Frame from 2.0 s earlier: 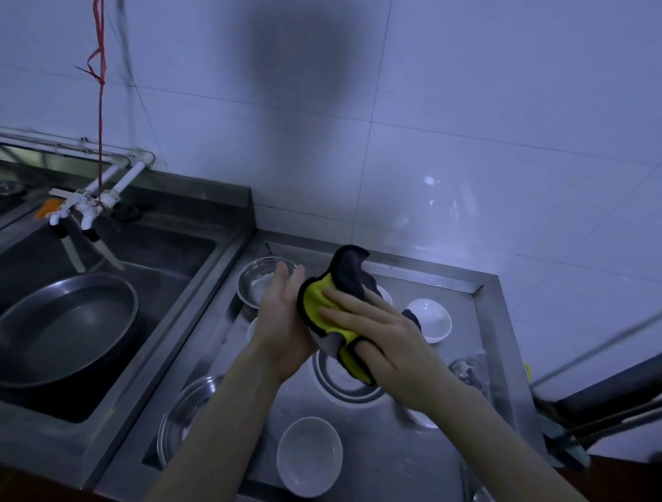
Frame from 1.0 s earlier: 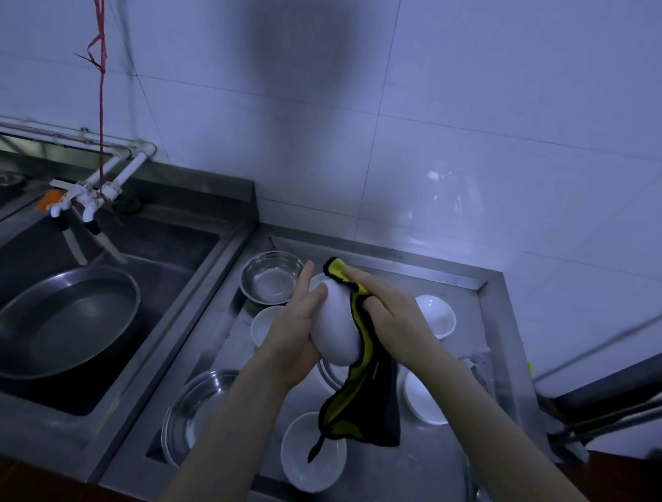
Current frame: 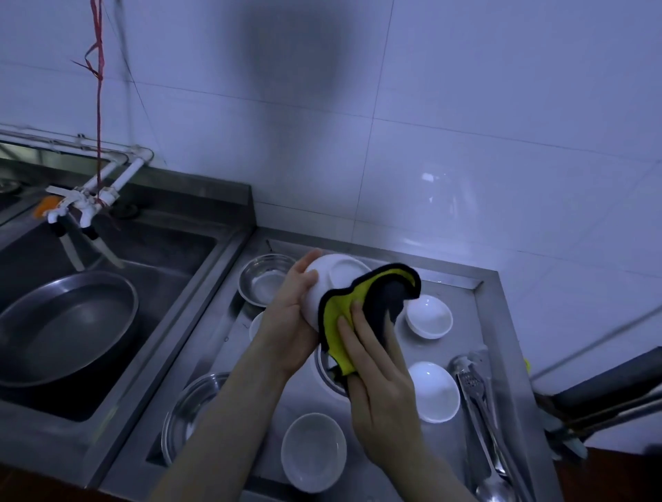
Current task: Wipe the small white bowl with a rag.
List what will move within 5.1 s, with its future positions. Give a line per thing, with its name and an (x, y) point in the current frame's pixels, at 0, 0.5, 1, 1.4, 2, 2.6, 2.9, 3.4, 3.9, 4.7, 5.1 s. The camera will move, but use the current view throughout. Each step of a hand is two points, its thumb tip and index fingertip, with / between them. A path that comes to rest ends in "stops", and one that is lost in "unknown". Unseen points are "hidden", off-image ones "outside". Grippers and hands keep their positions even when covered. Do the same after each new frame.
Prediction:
yellow and black rag: (362, 305) (345, 380) (390, 398) (415, 438) outside outside outside (402, 477) (256, 353) (261, 307) (278, 294)
small white bowl: (331, 290) (325, 321) (380, 327) (423, 361) (404, 447) (402, 450) (383, 441) stops
small white bowl: (313, 452) (313, 452) (313, 452) (313, 452) (313, 452) (313, 452) (314, 452) (315, 433) (290, 391) (241, 307) (263, 287)
left hand: (320, 273)/(328, 257) (325, 295)/(334, 275) (355, 295)/(376, 299) (406, 373)/(401, 356) (379, 447)/(377, 450) (387, 455)/(373, 441) (302, 471)/(282, 451) (296, 454)/(291, 421) (247, 340)/(254, 324) (235, 290)/(239, 267) (258, 277)/(263, 256)
right hand: (356, 357)/(345, 315) (366, 322)/(343, 286) (398, 380)/(415, 324) (460, 387)/(462, 352) (512, 456)/(502, 446) (521, 488)/(517, 489) (483, 464)/(476, 467) (413, 407)/(410, 420) (264, 376)/(275, 347) (265, 333)/(244, 328) (283, 308)/(273, 292)

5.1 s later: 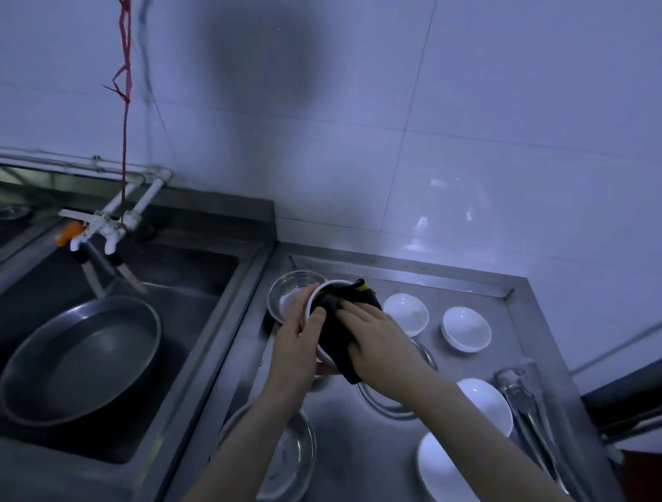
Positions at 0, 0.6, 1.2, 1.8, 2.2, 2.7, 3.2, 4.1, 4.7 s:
yellow and black rag: (339, 323) (348, 328) (352, 345) (353, 334) (359, 338) (356, 340) (356, 338) (364, 352) (361, 360)
small white bowl: (323, 316) (336, 318) (346, 365) (339, 360) (352, 316) (343, 319) (333, 321) (350, 351) (349, 371)
left hand: (320, 307)/(322, 283) (332, 314)/(336, 288) (330, 327)/(345, 304) (335, 320)/(348, 297) (338, 343)/(335, 292) (328, 314)/(336, 290) (324, 329)/(310, 296) (340, 348)/(358, 301) (340, 356)/(360, 314)
right hand: (349, 339)/(330, 320) (355, 339)/(329, 316) (356, 338)/(345, 302) (361, 343)/(353, 306) (362, 343)/(374, 326) (358, 345)/(369, 320) (366, 334)/(368, 291) (372, 350)/(378, 324) (372, 363)/(366, 331)

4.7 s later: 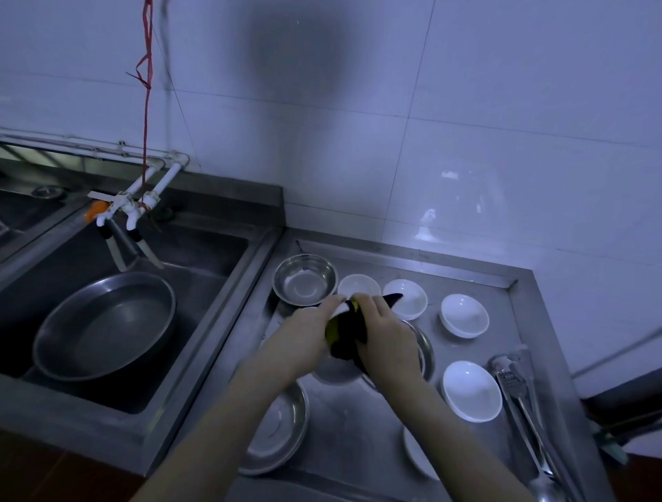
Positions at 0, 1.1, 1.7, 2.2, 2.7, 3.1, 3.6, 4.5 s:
yellow and black rag: (349, 327) (348, 333) (344, 324) (337, 324) (338, 323) (351, 313) (347, 298) (349, 296)
small white bowl: (337, 336) (335, 331) (332, 319) (325, 323) (328, 320) (334, 301) (307, 298) (318, 291)
left hand: (328, 321)/(349, 285) (315, 325)/(328, 304) (312, 317)/(322, 292) (304, 315)/(311, 302) (299, 313)/(307, 303) (315, 287)/(320, 286) (329, 279)/(310, 285) (320, 284)/(306, 267)
right hand: (360, 331)/(354, 300) (360, 336)/(353, 301) (352, 329)/(345, 296) (347, 335)/(337, 297) (348, 333)/(341, 294) (356, 323)/(359, 280) (350, 330)/(340, 294) (350, 333)/(346, 285)

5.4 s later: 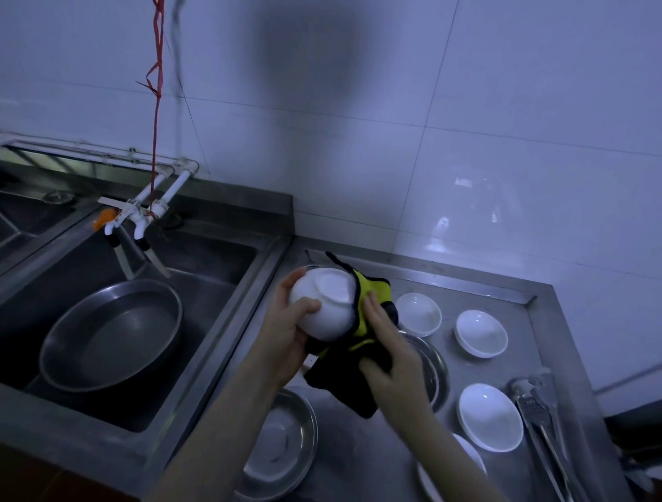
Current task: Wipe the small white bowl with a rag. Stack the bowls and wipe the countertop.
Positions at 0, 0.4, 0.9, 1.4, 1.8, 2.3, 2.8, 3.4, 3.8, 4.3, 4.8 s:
yellow and black rag: (354, 342) (358, 322) (354, 337) (364, 351) (360, 353) (329, 324) (374, 352) (350, 340) (344, 361) (405, 399) (418, 401)
small white bowl: (324, 303) (322, 310) (320, 317) (327, 334) (325, 333) (332, 323) (338, 313) (317, 325) (312, 343) (346, 411) (363, 447)
left hand: (324, 304)/(313, 272) (331, 314)/(329, 273) (328, 324)/(322, 278) (315, 282)/(353, 282) (318, 289)/(361, 297) (292, 289)/(343, 293) (316, 291)/(326, 277) (310, 303)/(315, 284) (300, 319)/(310, 307) (352, 424)/(344, 382) (369, 499)/(395, 462)
right hand: (366, 362)/(361, 299) (366, 351)/(340, 295) (360, 366)/(344, 310) (372, 343)/(341, 289) (364, 323)/(334, 286) (337, 377)/(308, 334) (386, 376)/(382, 306) (368, 374)/(343, 320) (363, 374)/(339, 331) (421, 394)/(411, 362) (427, 391)/(419, 368)

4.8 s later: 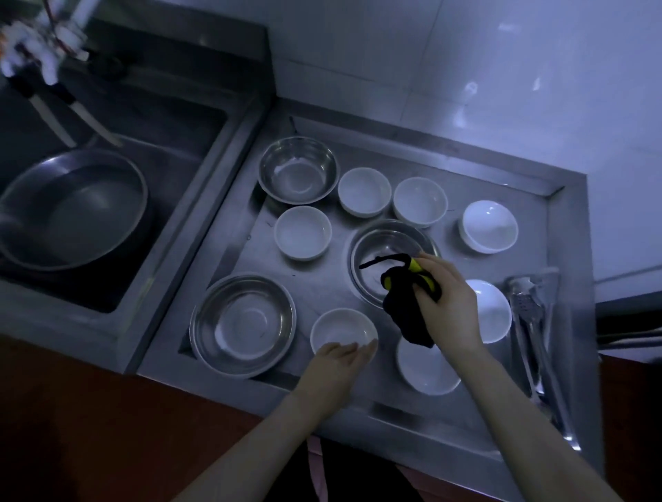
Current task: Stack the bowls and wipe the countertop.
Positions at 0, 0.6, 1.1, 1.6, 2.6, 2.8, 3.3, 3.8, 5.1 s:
yellow and black rag: (407, 296) (384, 284) (390, 290) (392, 268) (392, 266) (390, 270) (362, 270) (367, 267) (402, 263)
wide stainless steel bowl: (243, 325) (243, 325) (239, 325) (221, 285) (317, 234) (327, 244) (347, 235) (352, 231) (290, 162)
left hand: (344, 379)/(374, 349) (315, 342)/(317, 327) (223, 350)/(217, 320) (207, 310)/(212, 277) (285, 252)/(285, 221) (289, 265)/(296, 231) (315, 259)/(325, 214) (315, 262)/(330, 212) (257, 158)/(259, 163)
right hand: (418, 287)/(414, 262) (395, 273)/(387, 251) (389, 282)/(380, 260) (385, 268)/(380, 251) (387, 278)/(397, 245) (389, 273)/(399, 250) (367, 280)/(364, 255) (352, 277)/(342, 263) (331, 169)/(330, 164)

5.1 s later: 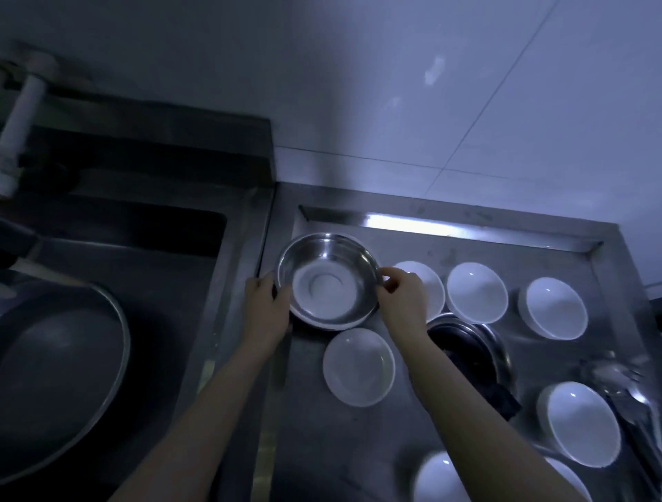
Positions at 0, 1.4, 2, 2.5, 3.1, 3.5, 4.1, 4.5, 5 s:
small white bowl: (567, 478) outside (551, 465) (359, 288) (328, 280) stops
small white bowl: (439, 481) (439, 481) (439, 481) (439, 481) (439, 481) (439, 481) (509, 501) (611, 429) (583, 421)
left hand: (287, 285)/(290, 289) outside outside/(534, 480) (333, 314)/(332, 287) (299, 299)/(303, 287) (365, 416)/(370, 401) outside (594, 449)/(591, 419) (569, 435)/(553, 407)
right hand: (378, 281)/(374, 273) outside/(613, 500) outside/(607, 463) (393, 305)/(396, 278) (358, 299)/(351, 281) (458, 412)/(450, 383) outside/(545, 492) (655, 463)/(646, 433) (635, 456)/(617, 423)

